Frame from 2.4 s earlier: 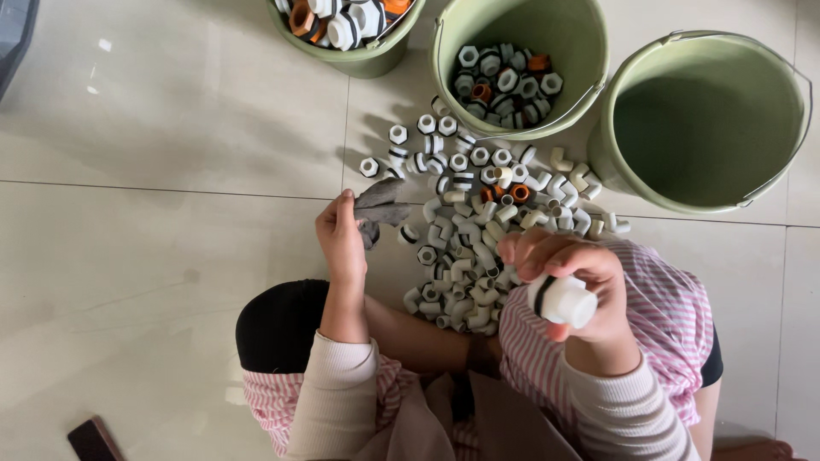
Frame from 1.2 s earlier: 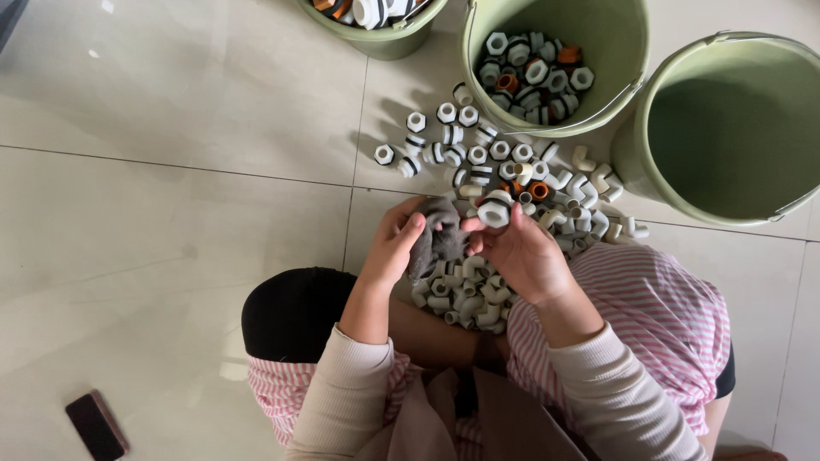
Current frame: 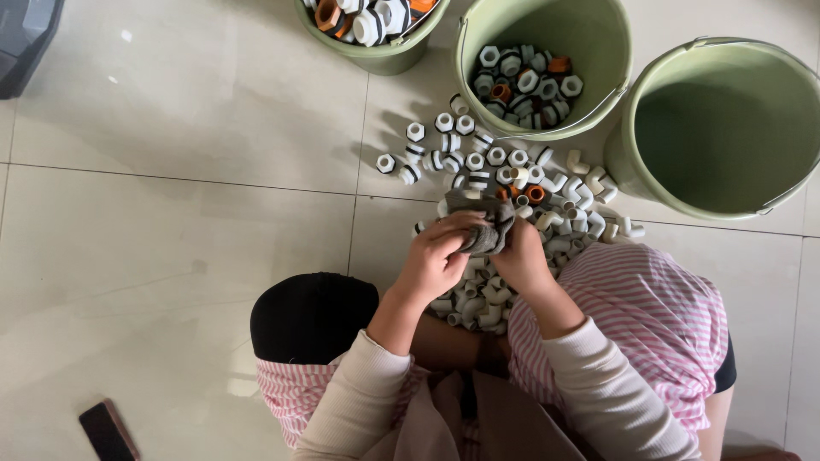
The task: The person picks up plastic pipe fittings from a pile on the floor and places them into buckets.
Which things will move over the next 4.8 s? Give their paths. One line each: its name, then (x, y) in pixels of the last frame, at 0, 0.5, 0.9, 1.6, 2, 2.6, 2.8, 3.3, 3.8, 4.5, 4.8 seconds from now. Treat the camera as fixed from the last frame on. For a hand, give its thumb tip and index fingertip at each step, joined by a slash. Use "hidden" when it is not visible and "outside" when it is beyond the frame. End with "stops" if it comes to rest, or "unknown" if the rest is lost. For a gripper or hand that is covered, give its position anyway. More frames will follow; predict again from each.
grey cloth: (487, 225) (414, 212) (464, 223) (408, 203) (440, 216) (504, 217) (495, 205) (460, 214) (465, 206) (463, 231) (482, 205)
white fitting with black ring: (496, 223) (477, 216) (481, 214) (519, 126) (525, 69) stops
white fitting with black ring: (419, 229) hidden hidden hidden hidden (416, 230) (427, 231) (434, 195) (447, 212) (445, 217) (441, 224)
left hand: (475, 236)/(478, 241) (419, 209)/(412, 203) (469, 230)/(468, 226) (405, 194)/(410, 193) (422, 207)/(440, 198) (433, 253)/(420, 224) (436, 242)/(429, 226) (447, 207)/(433, 174) (434, 195)/(458, 206) (440, 219)/(446, 205) (419, 215)/(430, 209)
right hand: (483, 224)/(490, 242) (475, 239)/(474, 202) (486, 221)/(485, 210) (587, 159)/(519, 135) (456, 224)/(455, 201) (498, 190)/(516, 199) (499, 188)/(510, 177) (468, 211)/(457, 197) (462, 217)/(474, 204) (481, 201)/(469, 208) (481, 178)/(494, 174)

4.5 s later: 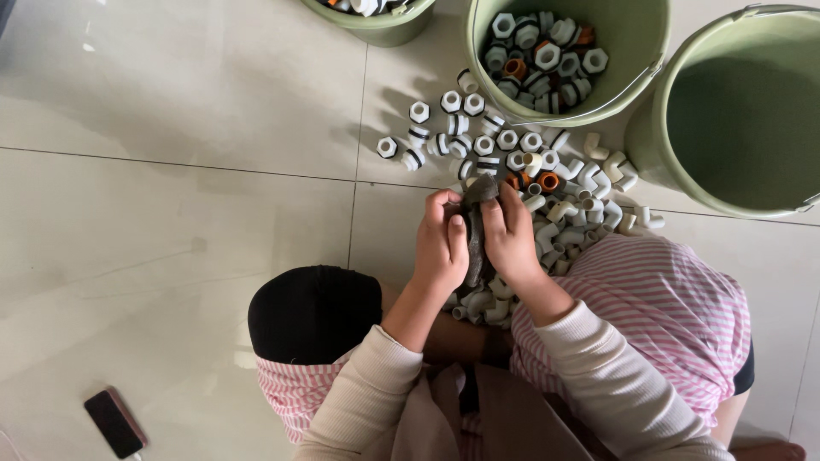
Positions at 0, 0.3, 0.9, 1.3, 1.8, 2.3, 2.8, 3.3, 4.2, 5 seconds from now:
grey cloth: (475, 228) (498, 201) (450, 214) (488, 235) (486, 232) (480, 189) (466, 235) (476, 197) (481, 195) (467, 251)
white fitting with black ring: (456, 211) (451, 218) (434, 211) (469, 188) (466, 199) (443, 190) (455, 206) (447, 191) (439, 182) (468, 203)
left hand: (452, 216)/(457, 201) (428, 211)/(440, 204) (409, 194)/(427, 201) (457, 198)/(466, 182) (486, 211)/(469, 176) (450, 197)/(446, 167) (455, 208)/(466, 189) (451, 201)/(449, 181) (445, 192)/(437, 162) (473, 207)/(476, 184)
right hand: (496, 195)/(483, 202) (498, 173)/(512, 165) (445, 229)/(452, 218) (494, 181)/(480, 192) (484, 183)/(471, 191) (471, 204)/(474, 198) (461, 221)/(453, 212) (467, 216)/(460, 204) (471, 215)/(466, 197) (465, 218)/(466, 245)

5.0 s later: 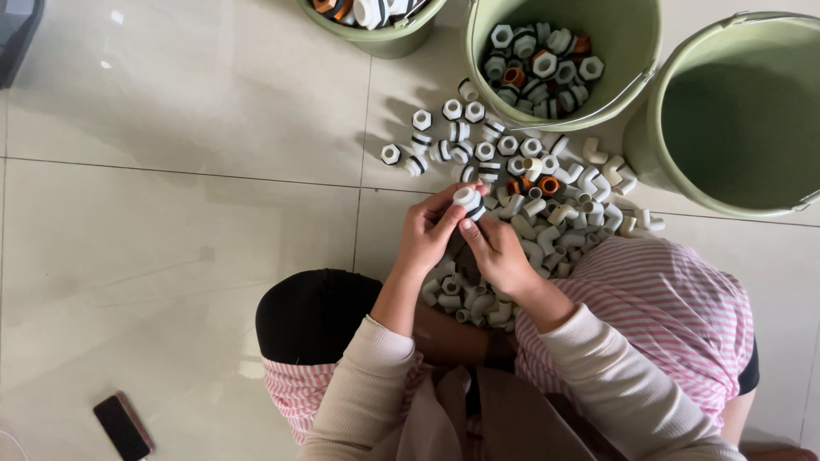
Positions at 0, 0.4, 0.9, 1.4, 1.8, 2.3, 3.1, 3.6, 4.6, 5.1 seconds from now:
grey cloth: (469, 251) (469, 173) (478, 173) (471, 214) (488, 202) (457, 215) (493, 226) (537, 148) (483, 251) (482, 258)
white fitting with black ring: (469, 202) (443, 189) (453, 192) (464, 195) (468, 193) (427, 182) (483, 190) hidden hidden hidden
white fitting with black ring: (446, 246) (446, 246) hidden hidden hidden hidden hidden hidden (476, 235) (471, 228)
left hand: (474, 207)/(476, 185) (455, 196)/(438, 176) (481, 206)/(489, 193) (464, 197)/(458, 163) (471, 200)/(459, 175) (422, 186)/(424, 172) (497, 220)/(467, 171) (453, 239)/(439, 215) (485, 244)/(474, 234) (466, 220)/(466, 216)
right hand: (466, 218)/(468, 245) (462, 212)/(458, 198) (476, 177)/(476, 166) (461, 199)/(466, 193) (478, 187)/(482, 182) (467, 201)/(476, 216) (494, 167)/(492, 176) (580, 124)/(553, 123) (485, 242)/(487, 244) (468, 246)/(486, 223)

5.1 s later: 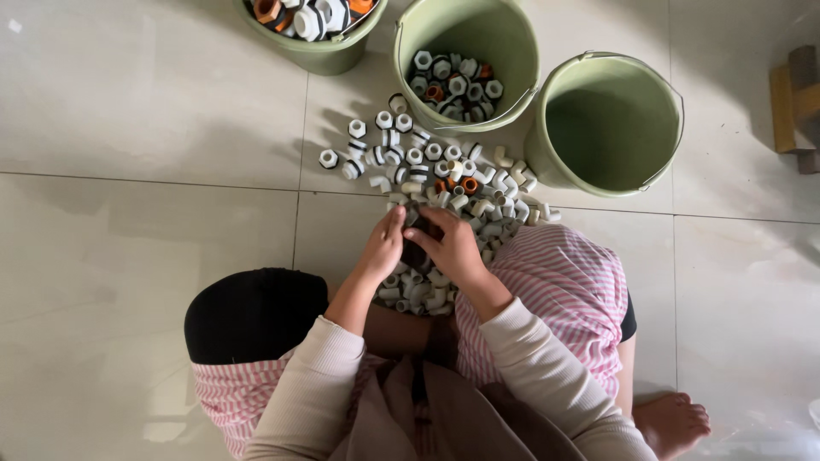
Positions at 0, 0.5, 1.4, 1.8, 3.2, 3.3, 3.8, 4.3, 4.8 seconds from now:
grey cloth: (419, 239) (421, 238) (425, 218) (428, 217) (437, 202) stops
white fitting with black ring: (407, 215) (409, 206) (420, 195) (423, 197) (426, 211) (424, 207) (423, 210) (418, 204) (421, 198)
left hand: (403, 203)/(402, 207) (409, 210)/(415, 198) (419, 196)/(415, 179) (423, 208)/(422, 182) (430, 223)/(427, 190) (428, 220)/(428, 187) (432, 221)/(424, 197) (430, 213)/(426, 190) (429, 206)/(426, 186)
right hand: (406, 227)/(420, 209) (428, 212)/(424, 209) (439, 191)/(429, 197) (442, 189)/(436, 203) (441, 190)/(436, 191) (439, 191)/(435, 185) (439, 189)/(451, 197) (433, 192)/(433, 202) (429, 192)/(430, 194)

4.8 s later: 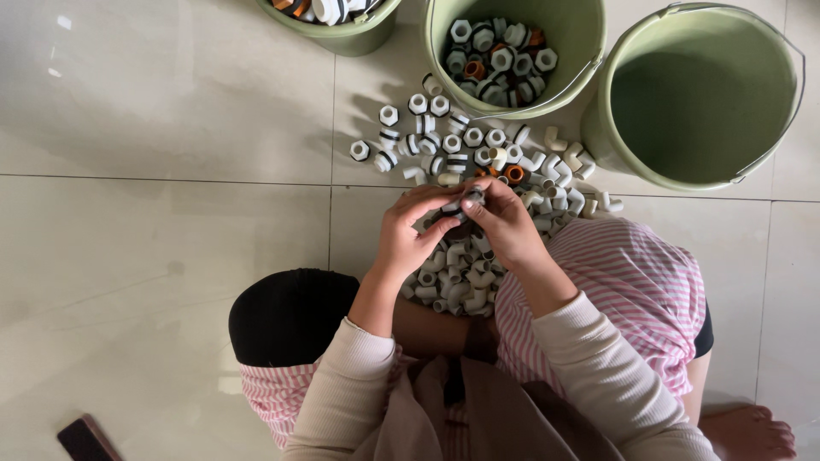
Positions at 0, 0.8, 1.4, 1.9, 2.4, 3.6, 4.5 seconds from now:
grey cloth: (469, 211) (470, 234) (468, 238) (458, 202) (459, 207) (510, 160) (528, 184)
white fitting with black ring: (454, 209) (469, 218) (469, 207) (453, 202) (452, 199) hidden hidden
left hand: (464, 216)/(459, 195) (467, 230)/(474, 213) (464, 222)/(469, 206) (444, 198)/(454, 204) (455, 214)/(463, 200) (442, 198)/(448, 194) (421, 263)/(423, 243)
right hand: (464, 196)/(465, 197) (470, 191)/(454, 209) (475, 182)/(473, 196) (469, 204)/(457, 169) (457, 214)/(462, 171) (544, 95)/(526, 116) (522, 192)/(534, 168)

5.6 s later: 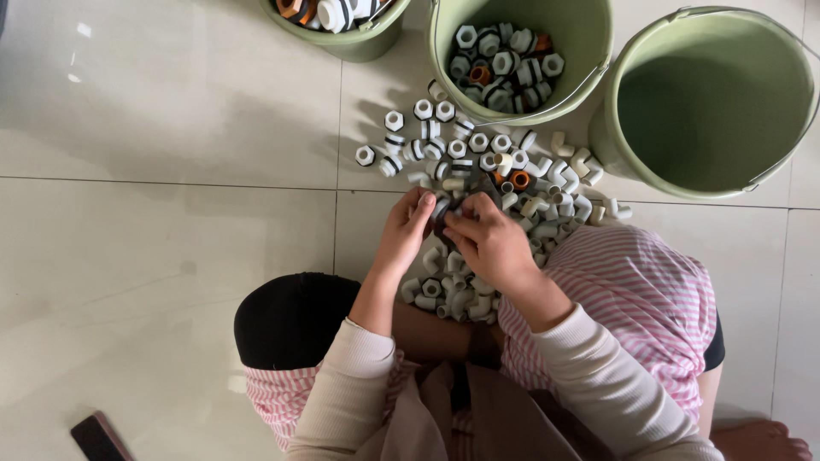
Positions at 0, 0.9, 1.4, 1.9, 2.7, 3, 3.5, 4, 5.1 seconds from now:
grey cloth: (466, 209) (472, 208) (462, 193) (458, 183) (441, 205) (448, 214) (448, 236) (457, 242) (462, 217)
white fitting with black ring: (439, 209) (446, 208) (430, 197) (452, 216) (431, 209) (434, 213) (439, 219) (444, 226) (467, 213)
left hand: (426, 192)/(436, 213) (460, 229)/(448, 189) (452, 211)/(430, 180) (468, 221)/(454, 207) (428, 208)/(444, 183) (421, 205)/(450, 189) (428, 235)/(429, 194) (446, 238)/(442, 210) (456, 213)/(446, 194)
right hand: (455, 227)/(446, 214) (455, 223)/(456, 219) (453, 221)/(449, 208) (460, 211)/(448, 179) (448, 225)/(438, 199) (439, 245)/(448, 207) (462, 211)/(457, 223) (471, 190)/(466, 193) (489, 193)/(480, 196)

